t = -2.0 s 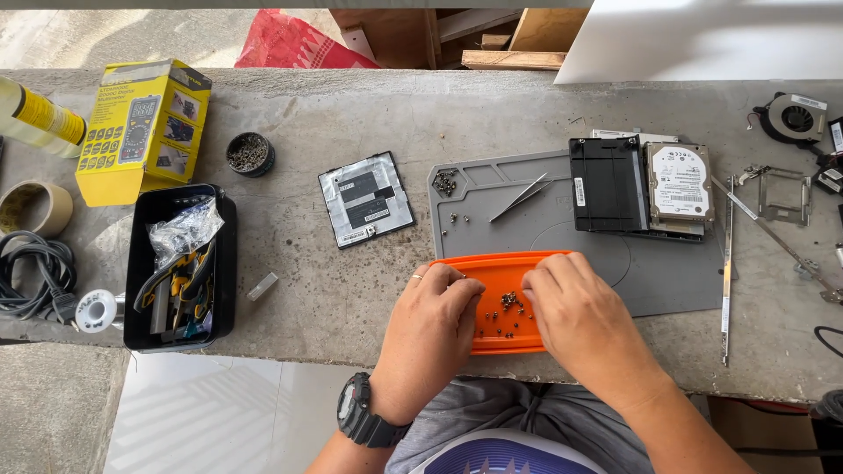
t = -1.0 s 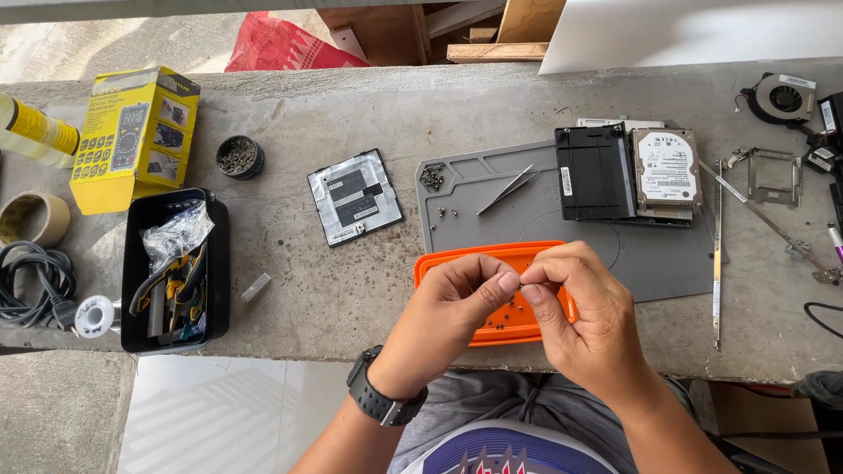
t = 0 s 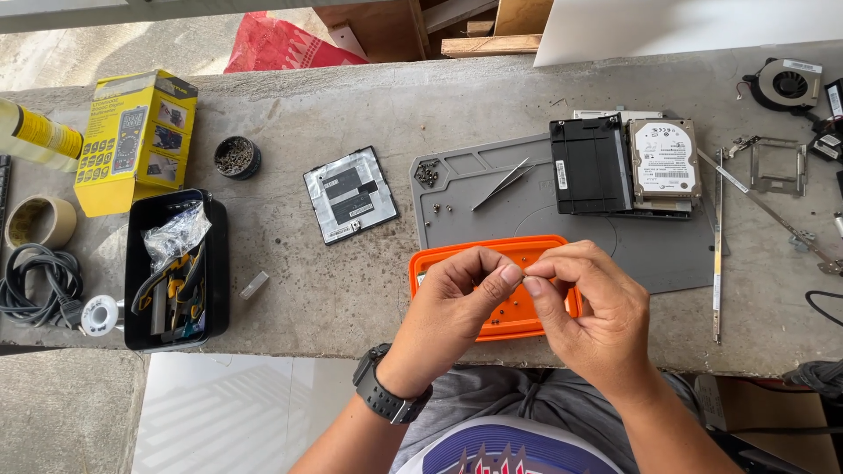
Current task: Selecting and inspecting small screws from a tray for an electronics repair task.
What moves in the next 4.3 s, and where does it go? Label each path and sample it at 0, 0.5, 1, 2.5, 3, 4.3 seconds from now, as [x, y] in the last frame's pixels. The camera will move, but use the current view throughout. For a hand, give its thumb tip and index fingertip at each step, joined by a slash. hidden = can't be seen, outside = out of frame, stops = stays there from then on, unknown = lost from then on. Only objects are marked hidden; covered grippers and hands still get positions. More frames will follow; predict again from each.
small metal screw: [524, 273] [551, 293] [553, 296] [531, 309] [543, 316] [541, 316]
tiny metal nut: hidden hidden [517, 302] [528, 309] hidden [537, 316]
left hand: [516, 270]/[515, 288] [498, 291]/[497, 300] [509, 296]/[508, 297] [522, 304]/[516, 312] [537, 310]/[530, 321] [532, 308]/[529, 325]
right hand: [531, 277]/[534, 277] [558, 295]/[556, 294] [559, 300]/[557, 299] [541, 313]/[537, 313] [561, 310]/[553, 320] [550, 319]/[547, 319]

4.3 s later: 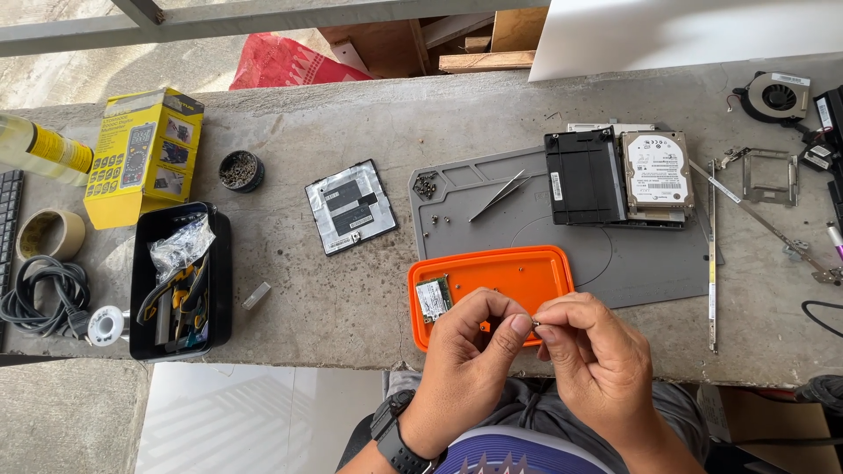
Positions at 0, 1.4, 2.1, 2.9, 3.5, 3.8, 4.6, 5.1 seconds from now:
small metal screw: [536, 323] [528, 320] [514, 319] [467, 263] [441, 232] stops
tiny metal nut: [532, 323] hidden [511, 318] hidden hidden hidden hidden hidden
left hand: [527, 315]/[525, 332] [519, 321]/[516, 335] [501, 316]/[501, 328] [435, 230]/[427, 235] [433, 235]/[436, 226] [431, 257]/[433, 249] [447, 279]/[451, 273] [466, 285]/[471, 283]
right hand: [545, 326]/[542, 326] [558, 326]/[535, 319] [532, 323]/[522, 319] [532, 295]/[530, 287] [509, 297]/[506, 293] [497, 300]/[497, 291] [537, 292]/[537, 290] [545, 292]/[543, 286]

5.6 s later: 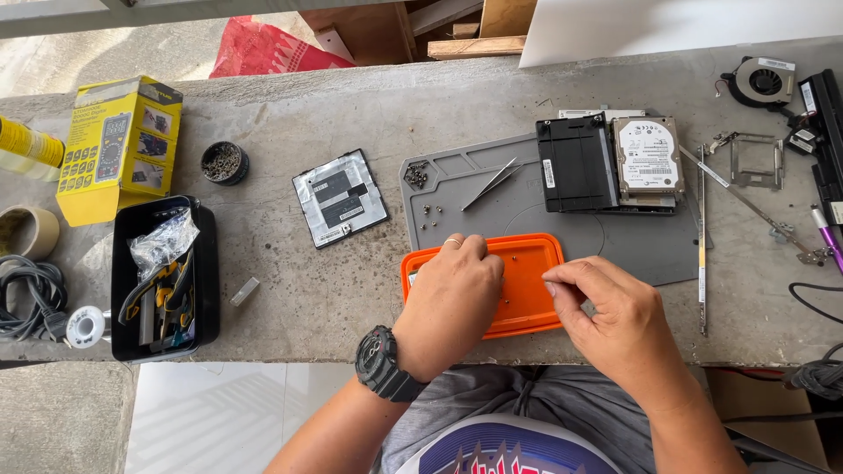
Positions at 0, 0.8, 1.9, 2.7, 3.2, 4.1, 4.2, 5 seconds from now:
small metal screw: [544, 279] [539, 295] [528, 299] [523, 301] [524, 301] [533, 302] [536, 301] [535, 270]
tiny metal nut: hidden [507, 273] [508, 288] [518, 299] [521, 301] hidden hidden hidden
left hand: [482, 281]/[478, 294] [500, 276]/[493, 276] [502, 287]/[511, 284] [511, 293]/[515, 300] [516, 295]/[517, 307] [525, 296]/[528, 308] [529, 295]/[530, 307] [523, 268]/[527, 289]
right hand: [563, 283]/[550, 283] [552, 297]/[545, 295] [542, 303]/[536, 300] [536, 303]/[533, 300] [534, 305]/[533, 301] [543, 306]/[545, 304] [548, 302]/[550, 307] [544, 280]/[538, 270]

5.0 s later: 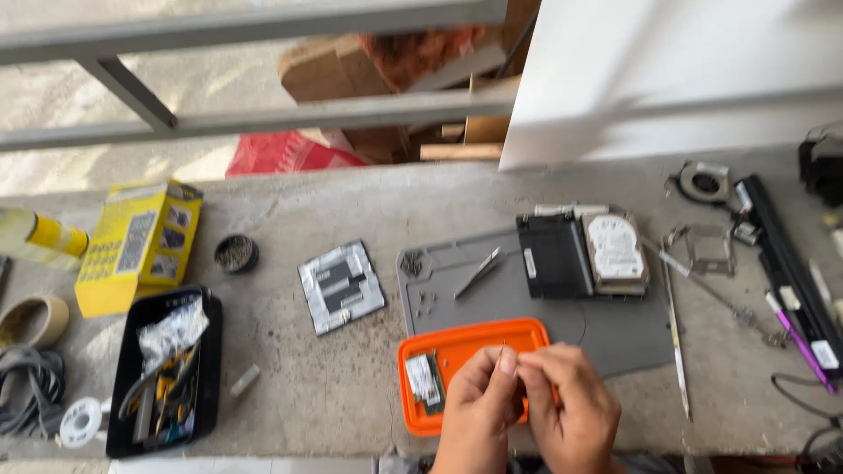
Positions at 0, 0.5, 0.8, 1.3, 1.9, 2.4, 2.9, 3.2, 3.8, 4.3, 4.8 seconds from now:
small metal screw: [523, 359] [522, 341] [527, 340] [523, 348] [542, 347] [544, 366] [546, 371] [549, 374] stops
left hand: [513, 356]/[518, 376] [513, 334]/[523, 347] [516, 334]/[526, 343] [507, 341]/[516, 353] [530, 346]/[541, 357] [529, 357]/[538, 374] [534, 361]/[540, 378] [538, 364]/[544, 382] [544, 374]/[547, 384] [544, 377]/[546, 390] [543, 374]/[541, 389]
right hand: [531, 370]/[525, 359] [533, 348]/[527, 346] [538, 346]/[532, 342] [538, 348]/[533, 346] [557, 354]/[553, 347] [561, 369]/[558, 368] [563, 375]/[556, 368] [561, 377]/[559, 376] [564, 385]/[563, 377] [563, 387]/[564, 385] [563, 380]/[556, 385]

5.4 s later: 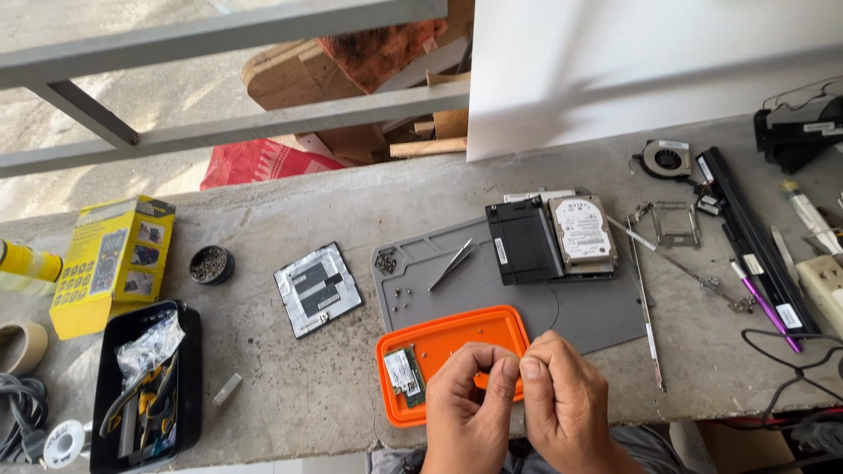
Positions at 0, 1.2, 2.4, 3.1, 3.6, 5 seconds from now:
small metal screw: hidden [498, 345] [408, 299] stops
left hand: [513, 357]/[516, 374] [487, 346]/[491, 359] [401, 305]/[403, 297] [383, 368]/[387, 357] [384, 368]/[388, 357] [380, 378]/[379, 375]
right hand: [534, 360]/[528, 377] [515, 351]/[503, 355] [514, 345]/[513, 346] [467, 350]/[464, 350] [484, 359]/[478, 351] [489, 383]/[484, 375]

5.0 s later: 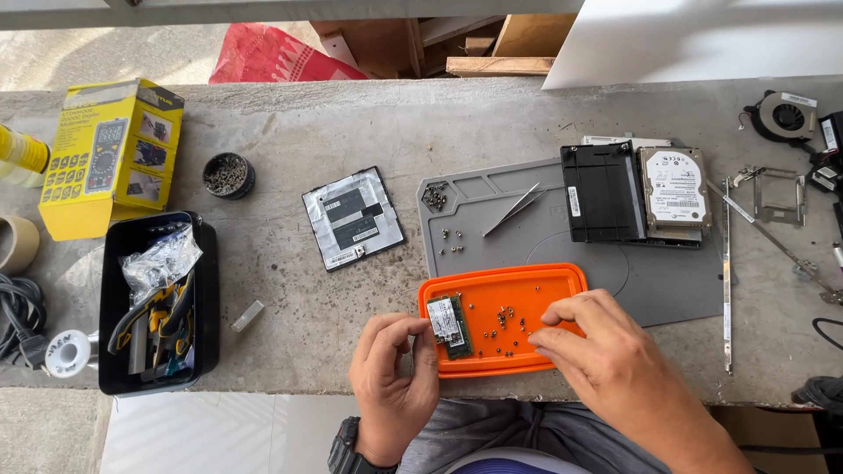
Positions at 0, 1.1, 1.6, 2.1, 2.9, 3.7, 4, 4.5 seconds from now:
small metal screw: hidden [502, 322] [508, 312] [526, 311] [570, 308] [589, 316] [584, 322] [563, 338]
left hand: [426, 330]/[426, 327] [429, 331]/[429, 327] [471, 321]/[476, 321] [517, 307]/[522, 324] [561, 305]/[562, 320] [479, 315]/[489, 330] [481, 313]/[492, 320] [533, 330]/[534, 325]
right hand: [545, 348]/[540, 339] [509, 313]/[507, 309] [516, 306]/[509, 303] [540, 309]/[532, 310] [578, 308]/[572, 305] [599, 320]/[592, 317] [593, 323]/[586, 319] [577, 342]/[569, 339]

